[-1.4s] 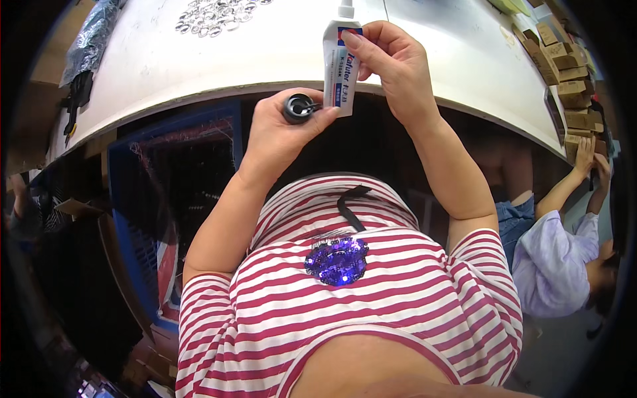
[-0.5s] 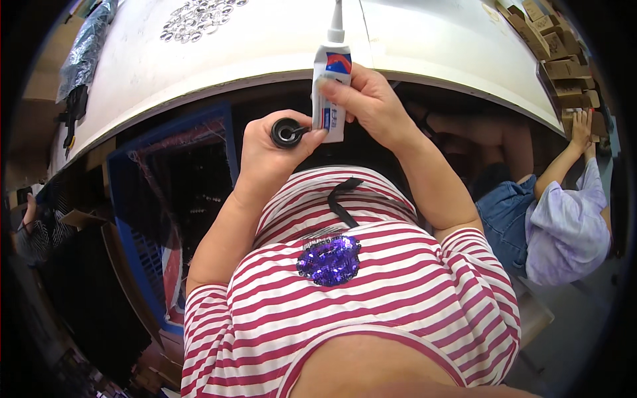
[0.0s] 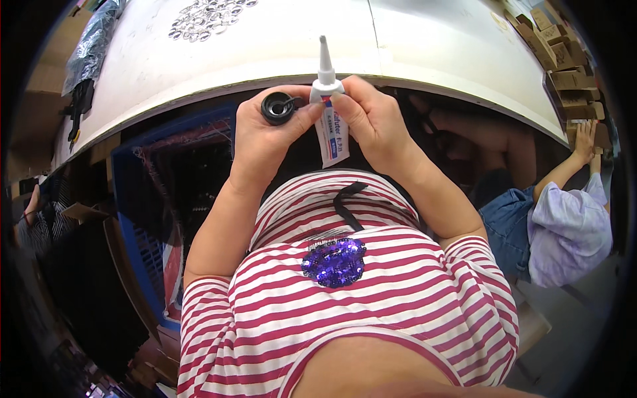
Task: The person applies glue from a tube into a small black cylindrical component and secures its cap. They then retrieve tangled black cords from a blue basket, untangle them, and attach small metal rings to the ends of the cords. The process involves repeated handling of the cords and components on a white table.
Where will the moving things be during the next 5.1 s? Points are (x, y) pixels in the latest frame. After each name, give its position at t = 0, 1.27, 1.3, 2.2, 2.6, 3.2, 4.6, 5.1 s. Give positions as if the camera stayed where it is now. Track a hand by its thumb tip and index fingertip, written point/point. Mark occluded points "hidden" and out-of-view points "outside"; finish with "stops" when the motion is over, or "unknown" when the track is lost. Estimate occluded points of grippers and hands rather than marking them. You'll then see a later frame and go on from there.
white glue tube: (329, 113) (338, 129) (344, 129) (390, 154) (360, 168) (364, 154) outside outside
black cylindrical component with cord: (278, 108) (292, 117) (292, 114) (274, 139) (274, 138) (282, 128) (257, 86) (254, 84)
black ring cap: (278, 107) (292, 115) (292, 112) (274, 138) (274, 137) (282, 127) (258, 84) (253, 80)
left hand: (321, 112)/(317, 93) (332, 129)/(325, 100) (326, 127)/(316, 94) (307, 144)/(292, 146) (299, 145)/(289, 138) (318, 139)/(301, 126) (279, 104)/(274, 62) (272, 100)/(271, 53)
right hand: (331, 101)/(334, 108) (331, 111)/(341, 113) (338, 105)/(344, 111) (359, 108)/(383, 154) (328, 122)/(346, 166) (318, 107)/(319, 139) (331, 77)/(336, 67) (303, 151)/(304, 154)

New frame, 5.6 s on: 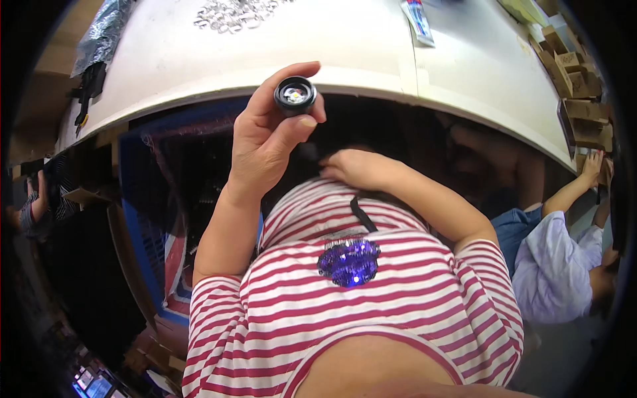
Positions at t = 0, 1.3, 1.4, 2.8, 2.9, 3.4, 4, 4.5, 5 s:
black cylindrical component with cord: (295, 99) (323, 84) (326, 90) (292, 82) (288, 84) (296, 77) (323, 85) (336, 85) (353, 97)
black ring cap: (295, 95) (332, 76) (335, 82) (339, 31) (339, 24) (333, 38) (340, 68) (355, 76) (361, 91)
left hand: (316, 120)/(312, 69) (333, 100)/(333, 93) (346, 96)/(334, 93) (292, 92)/(314, 80) (291, 94)/(308, 80) (302, 88)/(311, 76) (335, 98)/(338, 83) (341, 104)/(344, 86) (350, 115)/(356, 94)
right hand: (326, 173)/(326, 169) (354, 82)/(338, 60) (360, 87)/(342, 65) (339, 21)/(347, 31) (339, 22)/(347, 29) (336, 52)/(325, 32) (351, 89)/(330, 52) (364, 97)/(339, 62) (367, 108)/(347, 75)

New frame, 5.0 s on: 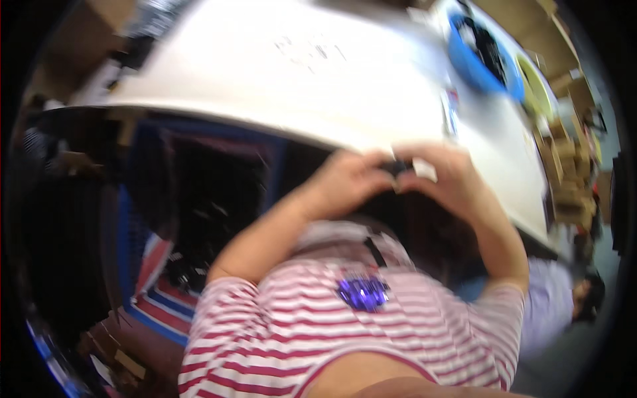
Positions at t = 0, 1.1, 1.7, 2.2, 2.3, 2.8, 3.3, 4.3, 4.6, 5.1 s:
black cylindrical component with cord: (391, 167) (385, 159) (384, 160) (394, 156) (395, 157) (411, 146) (358, 143) (339, 142) (356, 133) (506, 169)
black ring cap: (402, 166) (403, 157) (402, 160) (410, 153) (413, 154) (425, 141) (373, 141) (338, 128) (365, 125) hidden
left hand: (386, 181)/(394, 165) (386, 174)/(388, 163) (385, 175)/(389, 164) (396, 172)/(399, 162) (398, 173)/(399, 160) (404, 165)/(402, 152) (363, 155)/(363, 141) (337, 143)/(351, 131) (362, 140)/(378, 125) (388, 154)/(382, 123)
right hand: (405, 182)/(401, 154) (402, 178)/(403, 142) (408, 173)/(399, 144) (413, 171)/(420, 145) (412, 172)/(423, 147) (419, 147)/(423, 145) (380, 163)/(378, 168) (359, 191)/(349, 169) (361, 211)/(353, 190) (500, 192)/(503, 174)

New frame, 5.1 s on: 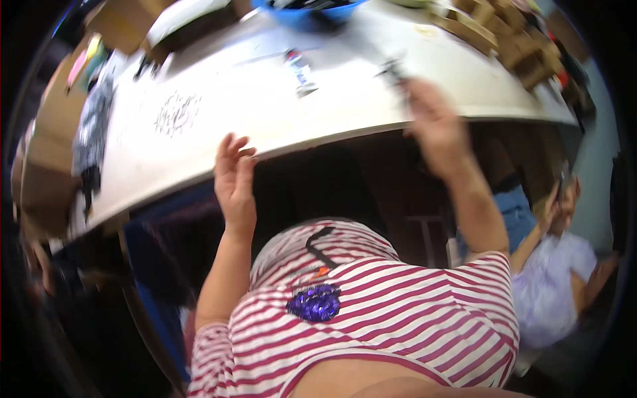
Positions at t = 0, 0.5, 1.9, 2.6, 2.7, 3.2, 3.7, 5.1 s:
black cylindrical component with cord: (402, 83) (461, 34) hidden hidden hidden hidden hidden hidden
bunch of black cords with sockets: hidden hidden hidden hidden hidden (251, 276) (251, 267) (260, 255)
left hand: (246, 158)/(235, 136) (276, 231)/(272, 219) (268, 288)/(268, 292) (266, 280)/(269, 281) (264, 279)/(268, 279) (250, 272)/(252, 270) (254, 266)/(252, 265) (252, 251)/(258, 251)
right hand: (412, 112)/(403, 91) (469, 48)/(470, 39) (164, 171)/(143, 161) (168, 154)/(155, 144) (168, 150)/(157, 141) (213, 265)/(208, 257) (237, 266)/(247, 270) (262, 262)/(267, 256)

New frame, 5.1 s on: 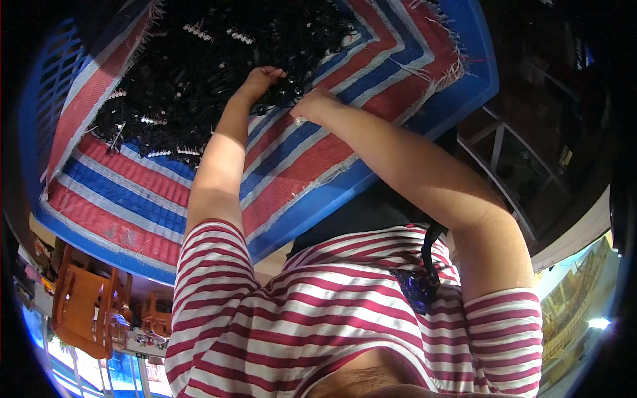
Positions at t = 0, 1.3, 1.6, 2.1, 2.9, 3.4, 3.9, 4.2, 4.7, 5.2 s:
bunch of black cords with sockets: (291, 90) (303, 88) (300, 89) (300, 85) (305, 74) (310, 80) (311, 87) (256, 190) hidden hidden
left hand: (282, 68)/(283, 73) (270, 52)/(268, 46) (248, 38)/(254, 36) (225, 45)/(232, 42) (315, 46)/(298, 59) (318, 71)/(318, 76) (319, 74)/(326, 78) (291, 144)/(299, 137) unknown
right hand: (297, 114)/(303, 107) (322, 112)/(324, 109) (321, 112)/(323, 110) (314, 107)/(322, 109) (306, 105)/(315, 102) (295, 115)/(300, 112) (292, 147)/(301, 144) (291, 263)/(293, 248) (419, 342)/(427, 365) (472, 286)/(475, 291)

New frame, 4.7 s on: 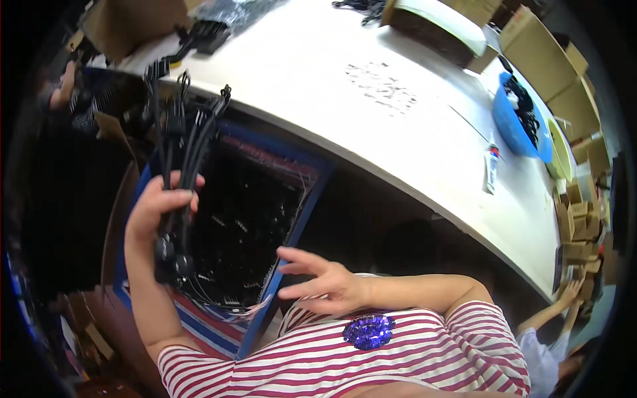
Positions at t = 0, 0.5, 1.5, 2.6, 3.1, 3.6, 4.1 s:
bunch of black cords with sockets: (177, 189) (264, 39) (284, 80) (292, 66) (296, 59) (302, 52) (300, 52)
left hand: (189, 193)/(201, 180) (285, 34)/(282, 36) (259, 141)/(265, 123) (258, 75)/(259, 72) (273, 91)/(275, 89) (278, 87)/(281, 85) (273, 81)/(272, 70)
right hand: (305, 302)/(285, 292) (389, 268)/(381, 263) (285, 165)/(277, 154) (276, 73)/(279, 70) (283, 84)/(283, 89) (288, 83)/(293, 86) (296, 74)/(302, 70)

